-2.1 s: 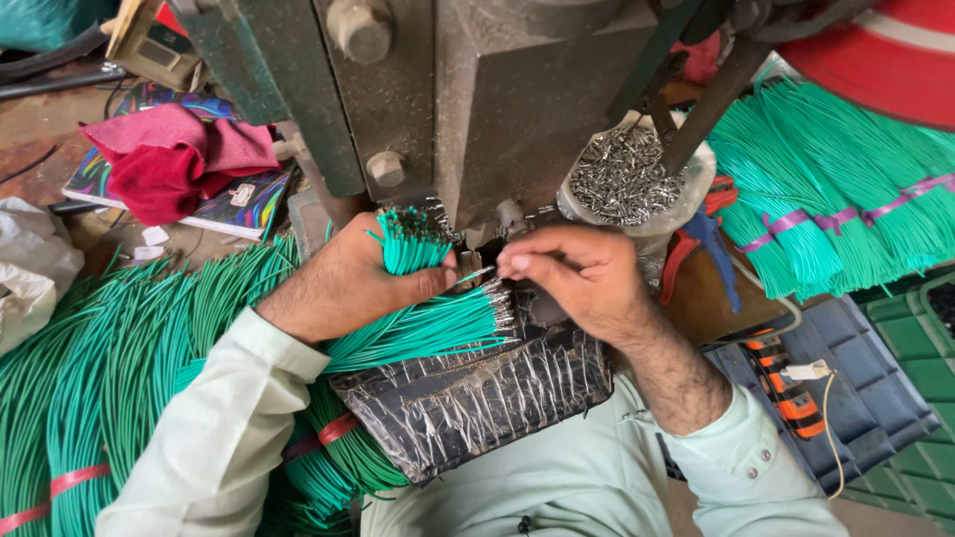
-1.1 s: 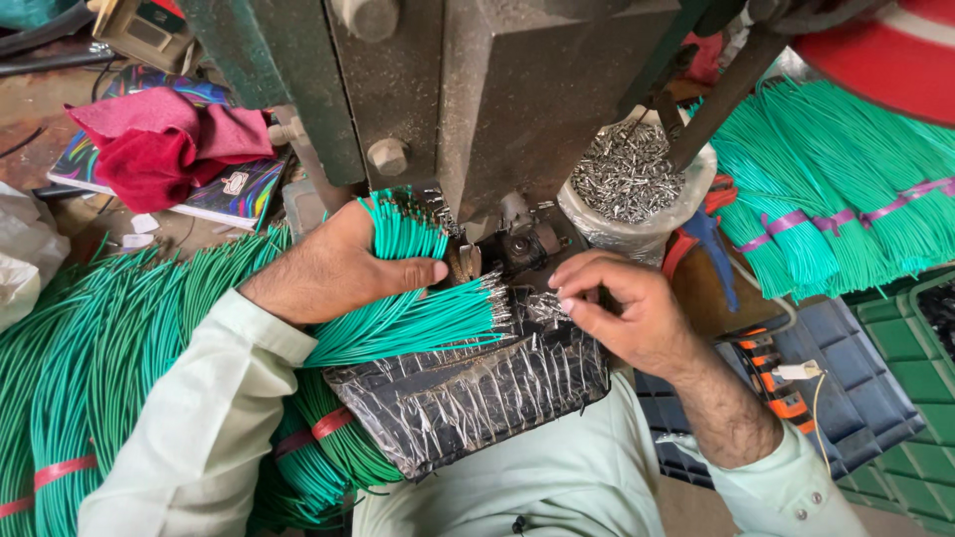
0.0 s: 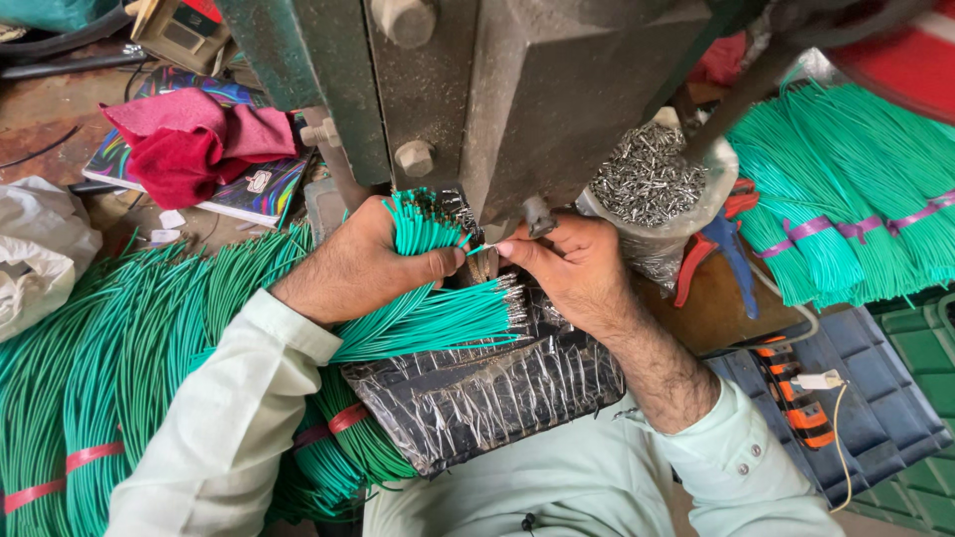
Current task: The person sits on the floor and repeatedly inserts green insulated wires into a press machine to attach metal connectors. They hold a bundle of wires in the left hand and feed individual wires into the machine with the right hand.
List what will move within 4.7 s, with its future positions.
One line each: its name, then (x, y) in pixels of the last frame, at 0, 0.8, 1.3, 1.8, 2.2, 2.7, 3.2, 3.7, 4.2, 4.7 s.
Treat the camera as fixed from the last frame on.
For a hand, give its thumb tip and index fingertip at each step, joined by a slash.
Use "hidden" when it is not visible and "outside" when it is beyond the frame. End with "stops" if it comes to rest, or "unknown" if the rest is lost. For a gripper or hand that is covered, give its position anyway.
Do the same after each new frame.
right hand: (506, 247)/(507, 245) (582, 282)/(582, 272) (509, 249)/(510, 249) (536, 273)/(527, 263) (567, 282)/(569, 279) (508, 247)/(510, 249) (510, 261)/(505, 248) (574, 291)/(571, 282) (524, 243)/(522, 233) (509, 252)/(508, 246)

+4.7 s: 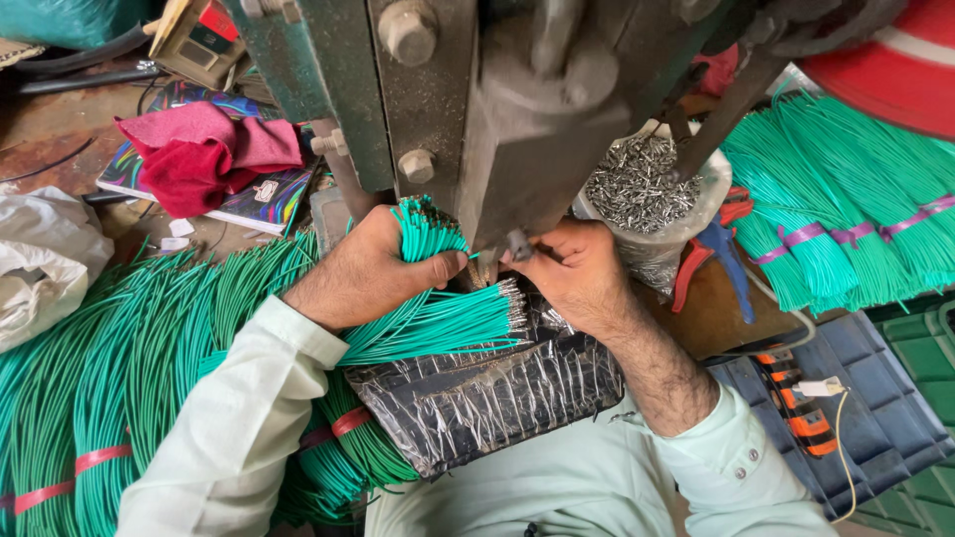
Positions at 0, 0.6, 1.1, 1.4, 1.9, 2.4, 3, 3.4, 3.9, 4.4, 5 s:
right hand: (508, 257)/(506, 251) (567, 292)/(569, 287) (506, 251)/(504, 247) (509, 253)/(503, 242) (567, 316)/(562, 305) (533, 254)/(520, 243) (510, 256)/(506, 247) (578, 320)/(574, 306) (520, 248)/(513, 238) (505, 255)/(508, 252) (558, 294)/(560, 289)

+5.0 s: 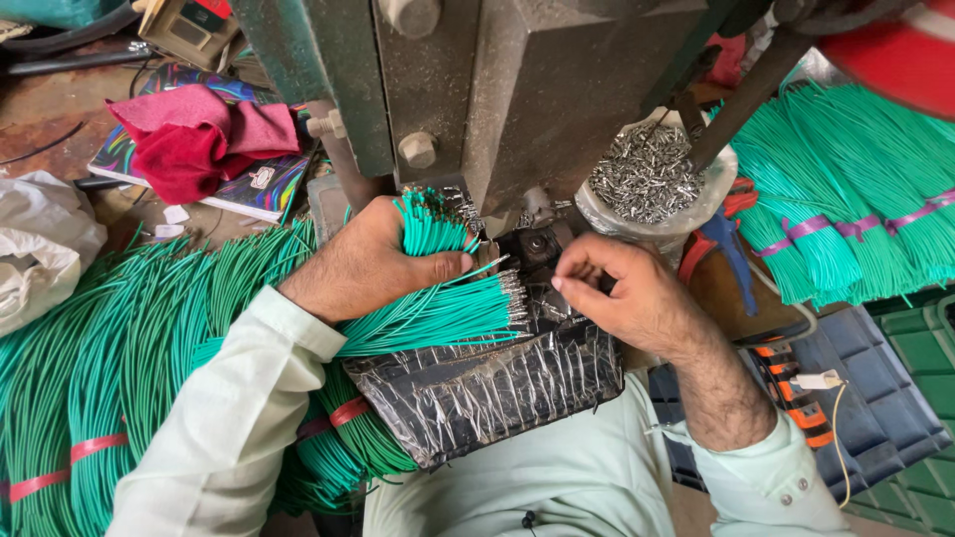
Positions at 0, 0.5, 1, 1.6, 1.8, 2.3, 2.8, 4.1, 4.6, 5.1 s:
right hand: (559, 286)/(562, 280) (508, 243)/(506, 236) (506, 244)/(506, 238) (555, 293)/(553, 285) (549, 246)/(542, 240) (508, 243)/(506, 238) (568, 290)/(562, 275) (511, 249)/(505, 241) (556, 297)/(563, 290) (508, 245)/(509, 241)

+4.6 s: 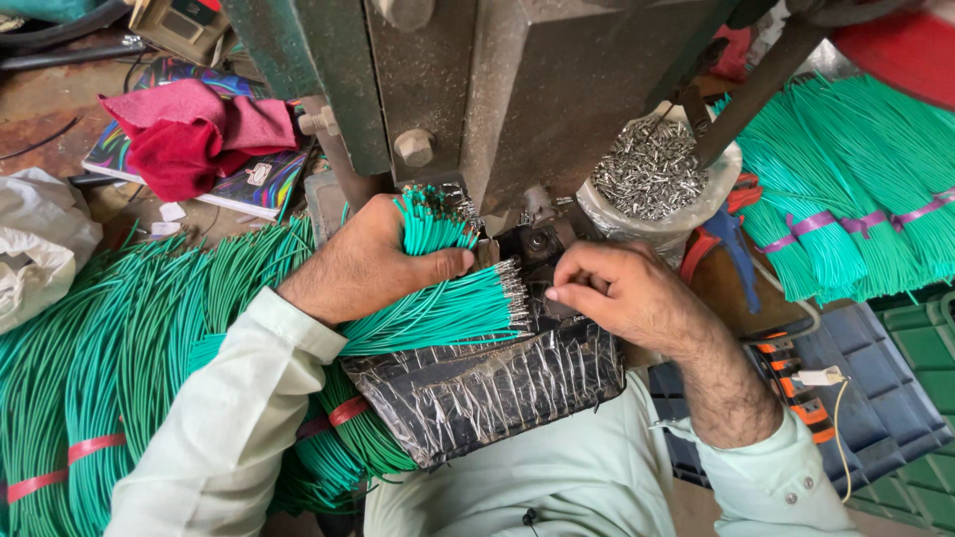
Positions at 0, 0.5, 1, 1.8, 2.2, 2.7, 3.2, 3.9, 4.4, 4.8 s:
right hand: (558, 295)/(565, 288) (509, 243)/(510, 239) (540, 281)/(528, 271) (541, 240)/(533, 234) (509, 242)/(505, 237) (510, 244)/(510, 240) (581, 316)/(573, 299) (508, 240)/(507, 238) (514, 256)/(507, 244) (554, 340)/(565, 329)

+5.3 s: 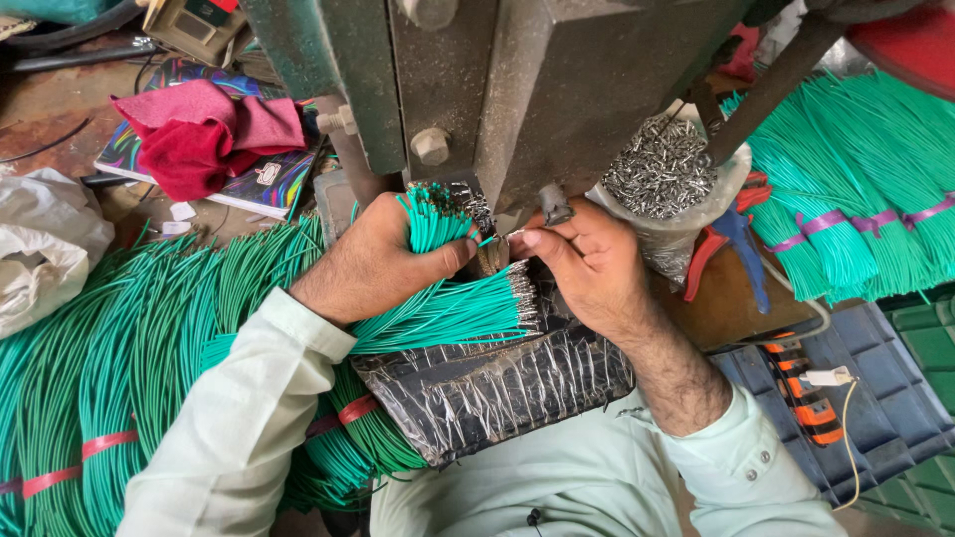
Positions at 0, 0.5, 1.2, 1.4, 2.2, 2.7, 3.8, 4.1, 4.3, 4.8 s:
left hand: (469, 250)/(471, 234) (471, 248)/(469, 239) (482, 271)/(474, 258) (473, 282)/(476, 251) (478, 260)/(479, 254) (472, 253)/(475, 251) (472, 257)/(468, 254) (469, 253)/(472, 245) (469, 255)/(467, 252) (471, 265)/(476, 253)
right hand: (530, 237)/(525, 229) (518, 241)/(514, 236) (680, 165)/(671, 153) (643, 216)/(636, 205) (567, 233)/(555, 222) (517, 240)/(518, 238) (546, 243)/(532, 234) (517, 239)/(514, 236) (518, 241)/(516, 236) (569, 295)/(565, 280)

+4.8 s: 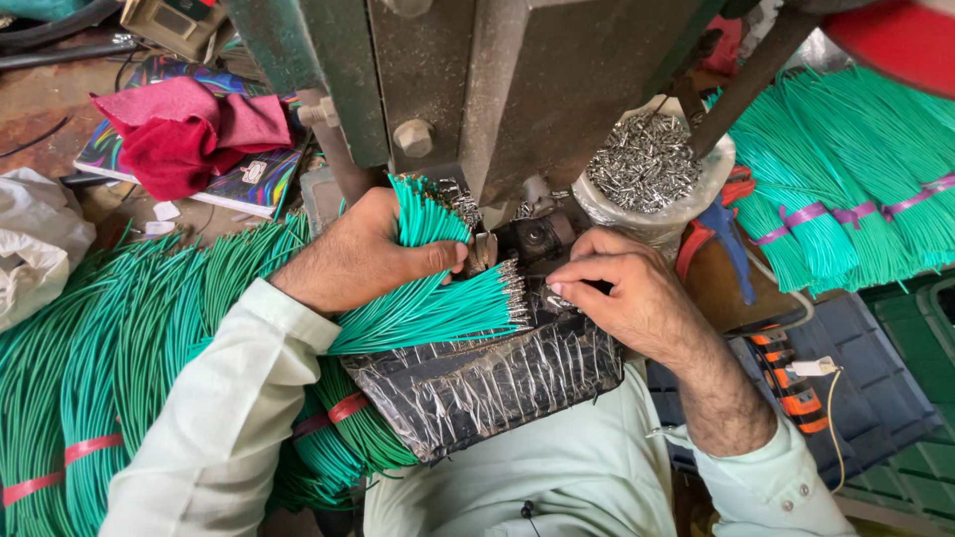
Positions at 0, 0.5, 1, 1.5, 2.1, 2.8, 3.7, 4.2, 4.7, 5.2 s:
right hand: (559, 289)/(554, 275) (515, 230)/(510, 223) (504, 237)/(504, 233) (539, 268)/(529, 258) (561, 241)/(552, 231) (508, 239)/(509, 238) (519, 233)/(514, 228) (508, 242)/(503, 234) (588, 259)/(602, 246) (543, 235)/(535, 227)

